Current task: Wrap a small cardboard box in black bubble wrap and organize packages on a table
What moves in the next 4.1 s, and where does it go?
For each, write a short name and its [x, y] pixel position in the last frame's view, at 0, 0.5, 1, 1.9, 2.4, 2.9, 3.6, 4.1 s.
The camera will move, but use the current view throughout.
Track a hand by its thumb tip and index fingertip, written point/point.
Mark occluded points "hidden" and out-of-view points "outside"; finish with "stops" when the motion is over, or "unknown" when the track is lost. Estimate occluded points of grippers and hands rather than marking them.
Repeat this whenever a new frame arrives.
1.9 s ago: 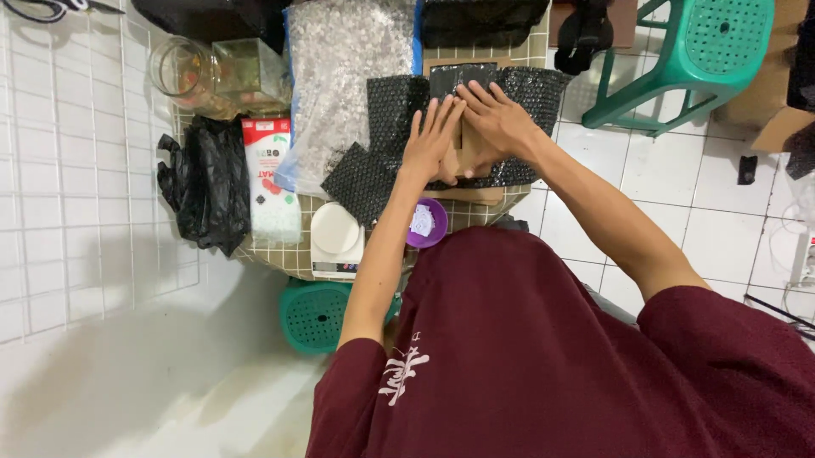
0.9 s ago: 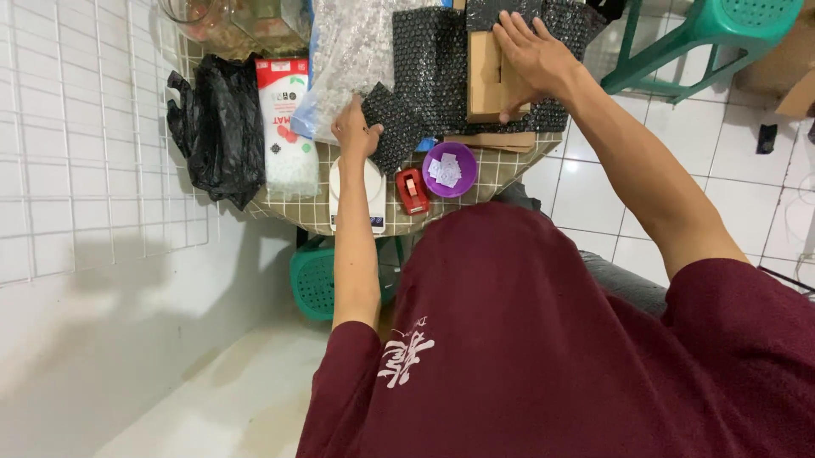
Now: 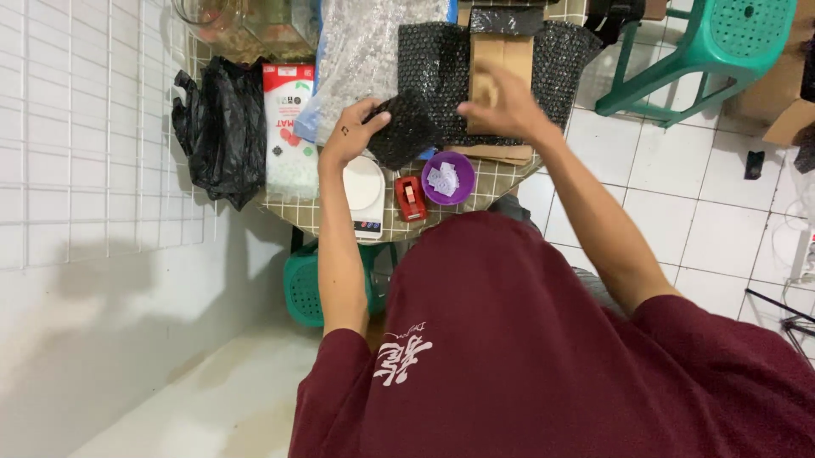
small black bubble wrap piece: [404, 129] [483, 120] [499, 164] [504, 164] [501, 162] [501, 159] [503, 153] [508, 143]
left hand: [389, 112]/[388, 107] [477, 65]/[480, 55] [546, 80]/[518, 20] [535, 89]/[509, 25] [533, 83]/[512, 24] [537, 89]/[511, 26] [522, 82]/[513, 29] [541, 96]/[511, 28]
right hand: [458, 107]/[472, 63] [499, 137]/[497, 141] [509, 184]/[508, 189] [512, 176]/[512, 182] [508, 174]/[507, 177] [509, 168]/[509, 176] [509, 163]/[508, 159] [523, 146]/[538, 145]

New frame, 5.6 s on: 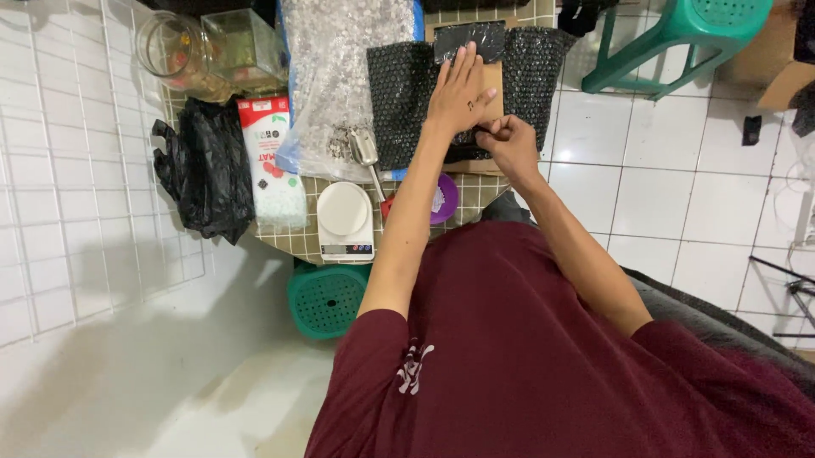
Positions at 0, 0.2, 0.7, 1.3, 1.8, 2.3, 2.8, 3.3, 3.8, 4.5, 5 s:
small cardboard box: [471, 84] [471, 82] [474, 91] [481, 86] [478, 88] [482, 79] [485, 85] [480, 93] [485, 88] [486, 75] [477, 82]
small black bubble wrap piece: [466, 144] [457, 142] [474, 142] [484, 138] [479, 138] [493, 130] [483, 139] [480, 144] [477, 147] [481, 131] [471, 136]
left hand: [495, 89]/[478, 55] [495, 123]/[477, 53] [464, 150]/[479, 61] [466, 149]/[469, 73] [477, 140]/[467, 51] [480, 101]/[477, 43] [477, 115]/[479, 46] [460, 93]/[474, 55] [450, 58]/[456, 43] [430, 60]/[438, 33] [434, 57]/[448, 27]
right hand: [478, 137]/[495, 136] [478, 141]/[480, 133] [480, 148]/[489, 82] [485, 147]/[467, 50] [481, 143]/[463, 43] [467, 140]/[455, 42] [458, 141]/[466, 42] [451, 134]/[472, 53] [448, 129]/[466, 58] [456, 113]/[472, 46] [448, 117]/[462, 51]

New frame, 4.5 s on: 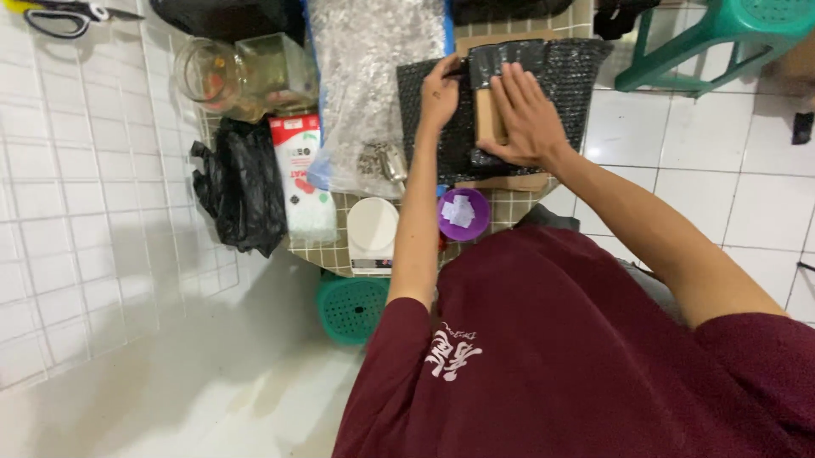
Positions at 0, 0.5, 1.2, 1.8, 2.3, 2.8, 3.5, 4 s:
small cardboard box: [507, 107] [497, 115] [492, 118] [496, 118] stops
small black bubble wrap piece: [502, 162] [491, 167] [487, 171] [489, 170] [488, 170] [483, 171] stops
left hand: [450, 83]/[458, 56] [454, 81]/[468, 51] [450, 81]/[466, 76] [452, 58]/[463, 57] [463, 56]/[472, 57] [462, 63]/[478, 64] [463, 71]/[465, 73] [457, 52]/[476, 46]
right hand: [476, 145]/[492, 78] [468, 149]/[482, 83] stops

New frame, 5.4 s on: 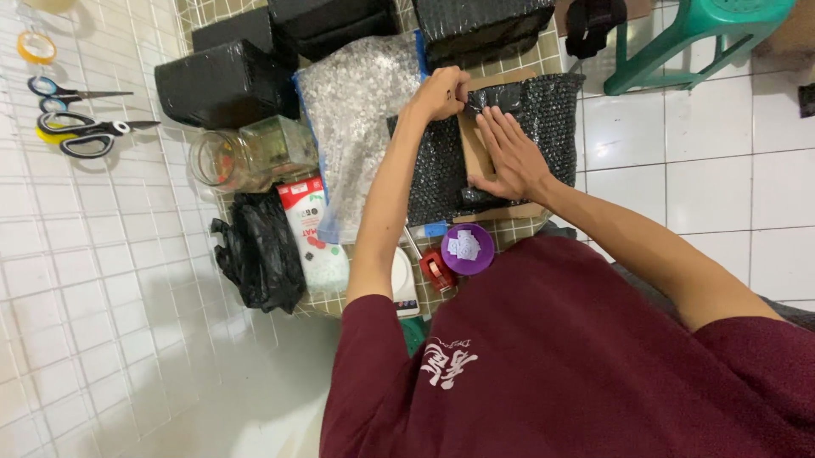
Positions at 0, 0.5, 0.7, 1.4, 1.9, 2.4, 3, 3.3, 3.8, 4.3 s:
left hand: [456, 104]/[460, 103] [447, 89]/[462, 93] [454, 89]/[466, 97] [459, 101]/[466, 104] [465, 107]/[469, 107] [462, 114]/[463, 114] [465, 118]/[467, 125] [464, 117]/[472, 117] [450, 121]/[445, 100] [478, 205]/[466, 205]
right hand: [467, 178]/[478, 117] [466, 180]/[477, 119] [467, 179]/[477, 119] [467, 179]/[477, 119] [467, 179]/[478, 118] [467, 180]/[474, 121] [467, 180]/[468, 125] stops

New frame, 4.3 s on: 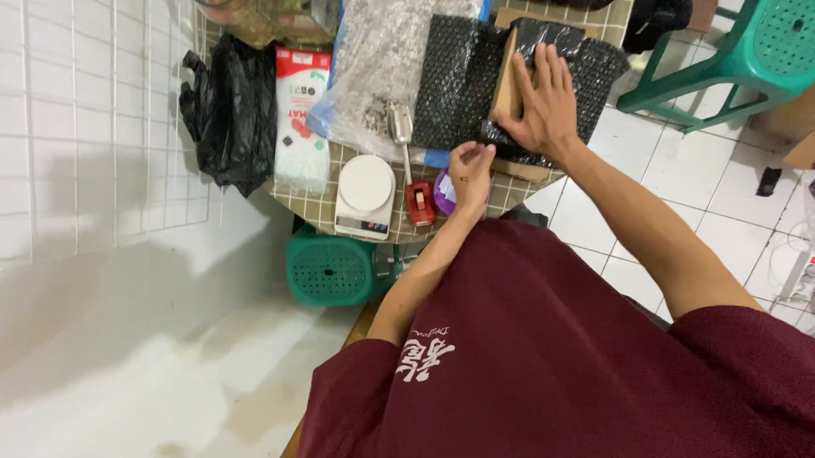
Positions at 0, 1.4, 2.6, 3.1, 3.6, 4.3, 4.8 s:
left hand: [489, 145]/[475, 142] [495, 135]/[493, 130] [487, 132]/[483, 123] [447, 137]/[440, 121] [478, 149]/[477, 131] [471, 143]/[475, 134] [467, 140]/[474, 127]

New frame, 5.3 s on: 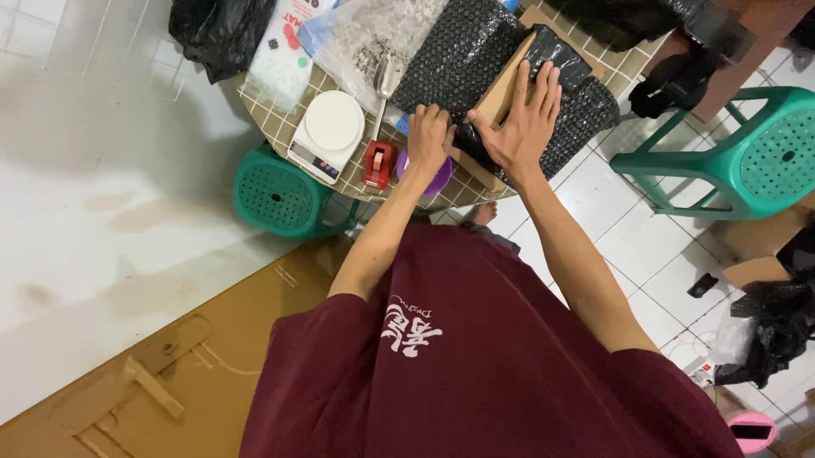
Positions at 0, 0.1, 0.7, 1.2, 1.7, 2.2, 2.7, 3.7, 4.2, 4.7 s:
left hand: [452, 122]/[445, 123] [450, 122]/[446, 128] [444, 127]/[455, 119] [445, 126]/[448, 116] [447, 129]/[451, 121] [450, 126]/[441, 111] [444, 96]/[419, 59] [459, 108]/[447, 110] [455, 104]/[431, 101] [468, 134]/[450, 107]

